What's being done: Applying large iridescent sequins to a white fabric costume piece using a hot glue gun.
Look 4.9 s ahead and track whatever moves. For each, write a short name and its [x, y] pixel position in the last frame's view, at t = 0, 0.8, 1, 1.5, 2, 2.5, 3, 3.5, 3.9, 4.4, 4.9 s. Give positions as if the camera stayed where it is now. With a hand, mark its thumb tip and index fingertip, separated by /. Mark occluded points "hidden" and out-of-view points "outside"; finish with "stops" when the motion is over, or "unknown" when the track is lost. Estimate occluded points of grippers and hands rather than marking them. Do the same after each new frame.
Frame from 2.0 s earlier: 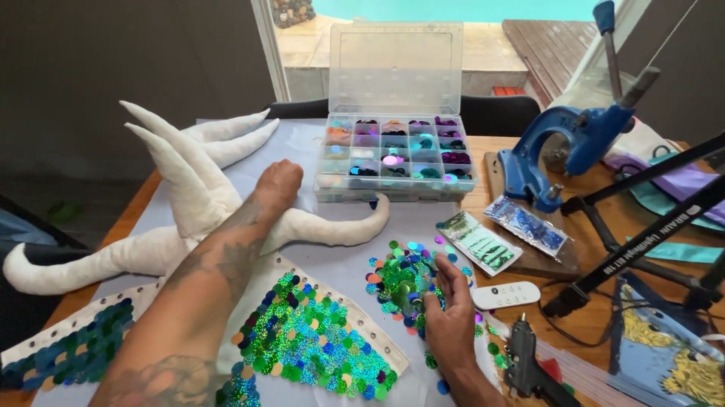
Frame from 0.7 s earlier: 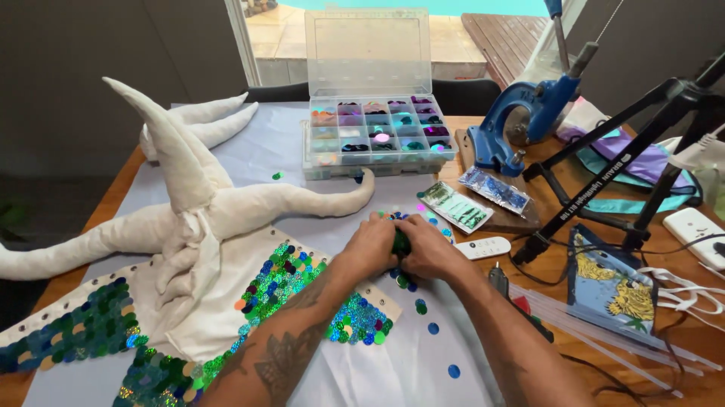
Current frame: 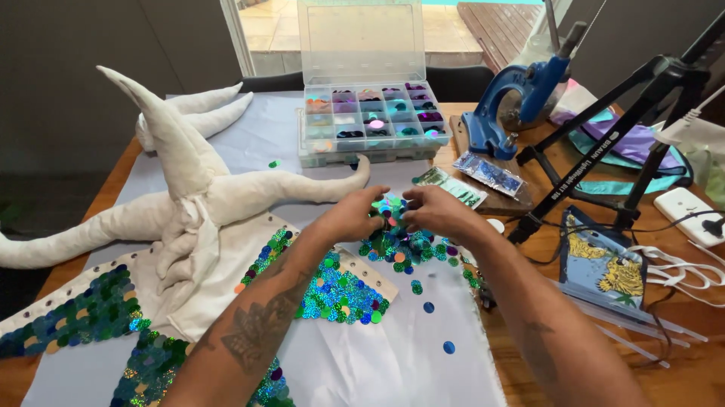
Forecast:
pile of loose iridescent sequins: [394, 226] [400, 224] [400, 225] [398, 232] [396, 219] [392, 230] [394, 228] [391, 215] [390, 221] [378, 220] [398, 221]
left hand: [385, 222]/[388, 190] [394, 215]/[395, 201] [391, 211]/[392, 196] [385, 267]/[385, 212] [391, 212]/[388, 202] [371, 228]/[382, 199] [377, 197]/[387, 191] [353, 199]/[378, 188] [349, 178]/[368, 171] [362, 178]/[357, 184] [384, 199]/[394, 189]
right hand: [406, 218]/[404, 199] [407, 223]/[404, 206] [407, 216]/[405, 201] [422, 270]/[401, 202] [402, 210]/[397, 204] [415, 232]/[409, 214] [413, 214]/[415, 196] [429, 202]/[408, 194] [425, 187]/[414, 183] [378, 240]/[383, 233] [405, 204]/[409, 208]

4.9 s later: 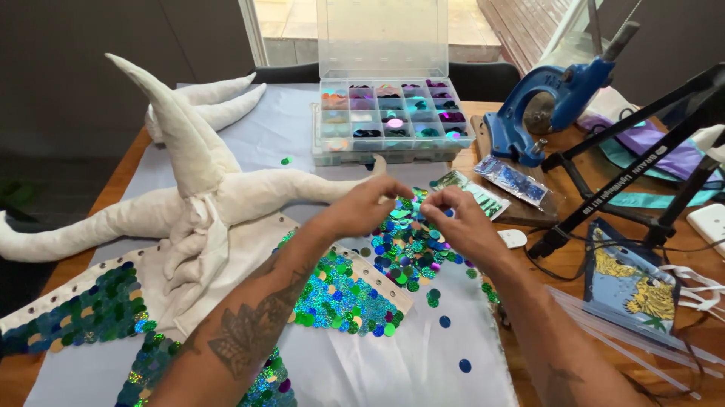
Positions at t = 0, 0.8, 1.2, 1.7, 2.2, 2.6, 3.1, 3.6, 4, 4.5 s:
left hand: [400, 204]/[409, 194] [396, 214]/[399, 207] [372, 214]/[377, 209] [409, 234]/[409, 233] [409, 208]/[414, 202] [436, 239]/[441, 217] [449, 236]/[450, 225] [395, 220]/[396, 223] [378, 228]/[376, 210] [381, 248]/[381, 247]
right hand: [422, 210]/[426, 214] [552, 196]/[541, 225] [681, 271]/[682, 280] [459, 247]/[458, 238] [434, 218]/[433, 215] [490, 217]/[482, 224] [473, 216]/[467, 224] [479, 198]/[471, 204] [426, 219]/[425, 226] [411, 226]/[416, 230]

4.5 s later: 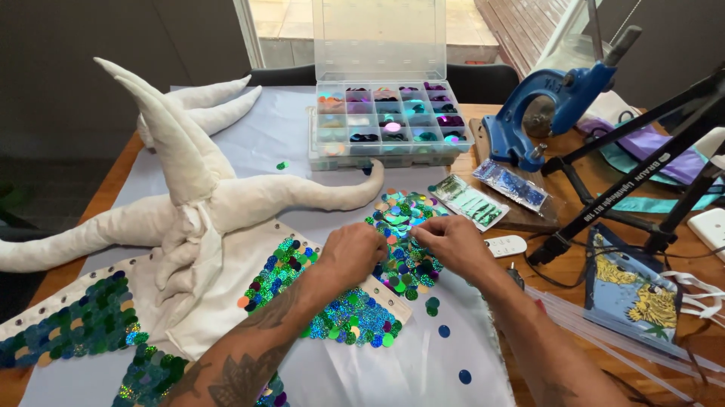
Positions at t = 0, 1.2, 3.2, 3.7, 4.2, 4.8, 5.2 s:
black hot glue gun: [515, 277] [515, 277] [515, 277] [515, 277] [515, 277] [545, 324] [583, 376]
left hand: [382, 256]/[382, 254] [354, 172]/[353, 173] unknown

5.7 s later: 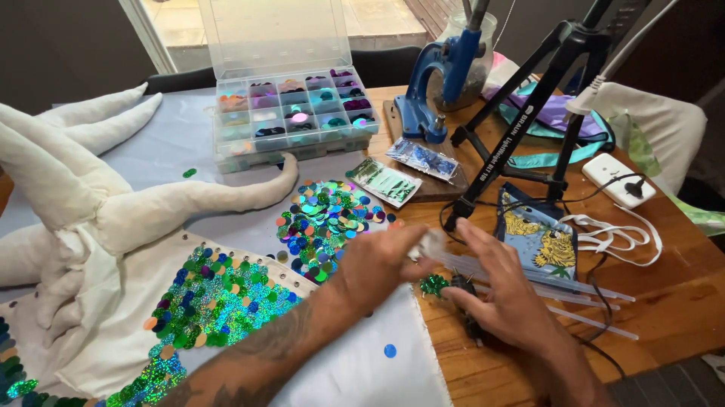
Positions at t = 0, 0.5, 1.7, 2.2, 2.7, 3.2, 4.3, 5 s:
small white remote control: [428, 245] [618, 257] [632, 275] stops
bunch of translucent glue sticks: [544, 289] [544, 289] [521, 288] [556, 301] stops
left hand: [432, 262]/[426, 235] [395, 249]/[406, 217] [375, 249]/[367, 217] [378, 292]/[375, 248] [387, 272]/[377, 239] [414, 267]/[415, 227] [394, 212]/[401, 219] [346, 213]/[343, 199]
right hand: [449, 296]/[462, 229] [607, 272]/[631, 264] [439, 243]/[443, 244] [407, 244]/[397, 226] [420, 265]/[400, 245] [433, 272]/[424, 243] [421, 232]/[423, 209] [425, 234]/[413, 205]

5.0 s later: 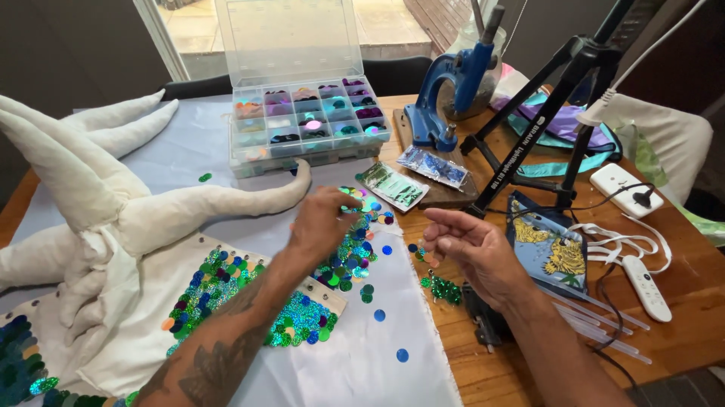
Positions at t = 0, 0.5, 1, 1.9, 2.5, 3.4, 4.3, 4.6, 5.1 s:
left hand: [362, 219]/[359, 206] [404, 268]/[406, 268] [377, 405]/[371, 395] [426, 286]/[417, 276] [423, 261]/[406, 249] [400, 232]/[407, 226] [409, 242]/[408, 238] [410, 245]/[408, 240] [400, 236]/[400, 234]
right hand: [442, 242]/[430, 213] [445, 248]/[440, 222] [434, 259]/[416, 247] [439, 268]/[437, 260] [431, 250]/[430, 243] [431, 236]/[427, 233] [434, 237]/[428, 233] [423, 245]/[420, 237] [422, 249]/[422, 245]

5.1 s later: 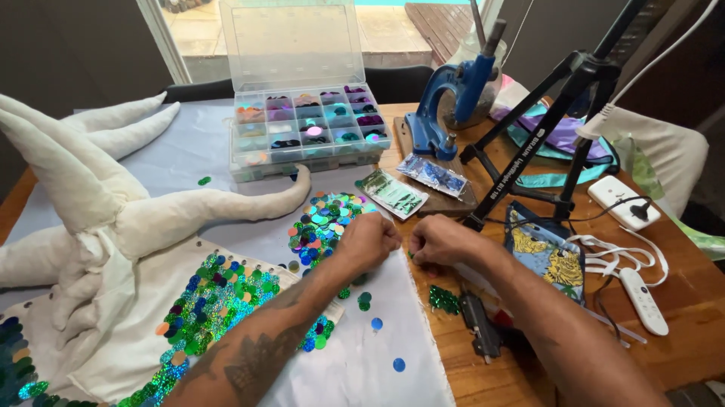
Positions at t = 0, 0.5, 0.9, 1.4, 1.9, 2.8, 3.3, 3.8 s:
left hand: [396, 245]/[396, 242] [328, 223]/[327, 217] [390, 262]/[392, 252] [415, 269]/[418, 261] [423, 274]/[420, 269] [421, 273]/[420, 265] [424, 274]/[420, 271] [403, 279]/[405, 274]
right hand: [417, 257]/[418, 253] [356, 228]/[346, 224] [415, 252]/[410, 244] [431, 263]/[428, 255] [440, 275]/[438, 269] [434, 269]/[438, 263] [438, 272]/[436, 265] [432, 273]/[425, 263]

